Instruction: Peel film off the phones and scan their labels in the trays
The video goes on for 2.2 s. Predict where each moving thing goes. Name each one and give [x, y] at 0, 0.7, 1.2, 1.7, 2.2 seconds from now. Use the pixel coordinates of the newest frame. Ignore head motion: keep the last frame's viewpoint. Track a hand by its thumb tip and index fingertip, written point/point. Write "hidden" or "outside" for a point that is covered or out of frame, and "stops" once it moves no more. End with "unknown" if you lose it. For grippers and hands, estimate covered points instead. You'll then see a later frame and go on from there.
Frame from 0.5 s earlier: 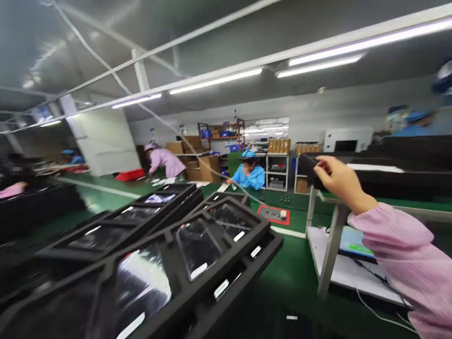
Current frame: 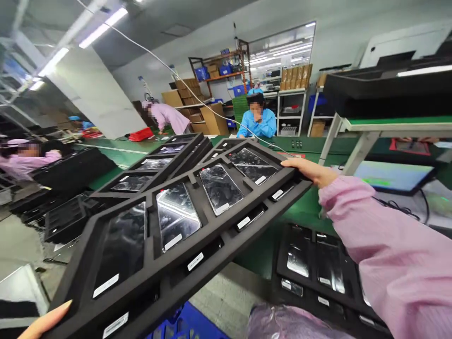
stacked black foam trays of phones: [189, 212] [400, 280] [365, 249] [357, 251] [353, 247]
right hand: [283, 165]/[281, 173] outside outside outside outside/[450, 282]

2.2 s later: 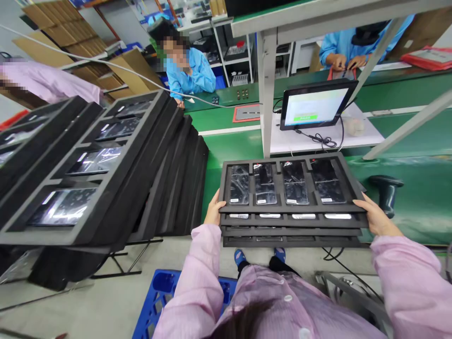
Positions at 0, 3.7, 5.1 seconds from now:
stacked black foam trays of phones: [284, 186] [277, 198] [275, 182]
black handheld barcode scanner: [387, 191] [387, 191] [392, 209]
left hand: [225, 202]/[222, 188] [199, 205]/[204, 202] [218, 192]/[217, 190]
right hand: [349, 201]/[347, 189] [367, 182]/[348, 184] [374, 197]/[375, 178]

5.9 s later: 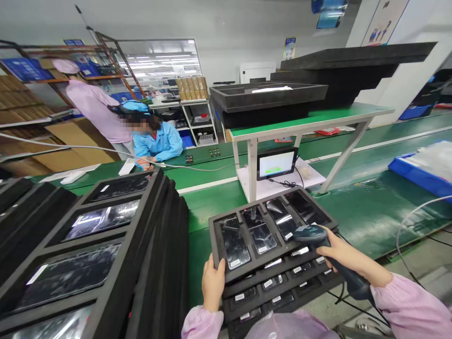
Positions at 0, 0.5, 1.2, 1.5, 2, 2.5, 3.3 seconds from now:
black handheld barcode scanner: [328, 252] [305, 268] [291, 285] [285, 294] [262, 302] [274, 319] [272, 300]
left hand: [218, 259]/[213, 253] [221, 260]/[215, 251] [223, 260]/[215, 250] [224, 260]/[216, 249] [228, 281]/[225, 263] [230, 267]/[232, 263] [225, 251]/[225, 250]
right hand: [317, 249]/[313, 227] [291, 267]/[289, 241] [274, 277]/[282, 252] [266, 285]/[276, 256] [245, 297]/[257, 259] [259, 314]/[268, 274] [261, 295]/[268, 262]

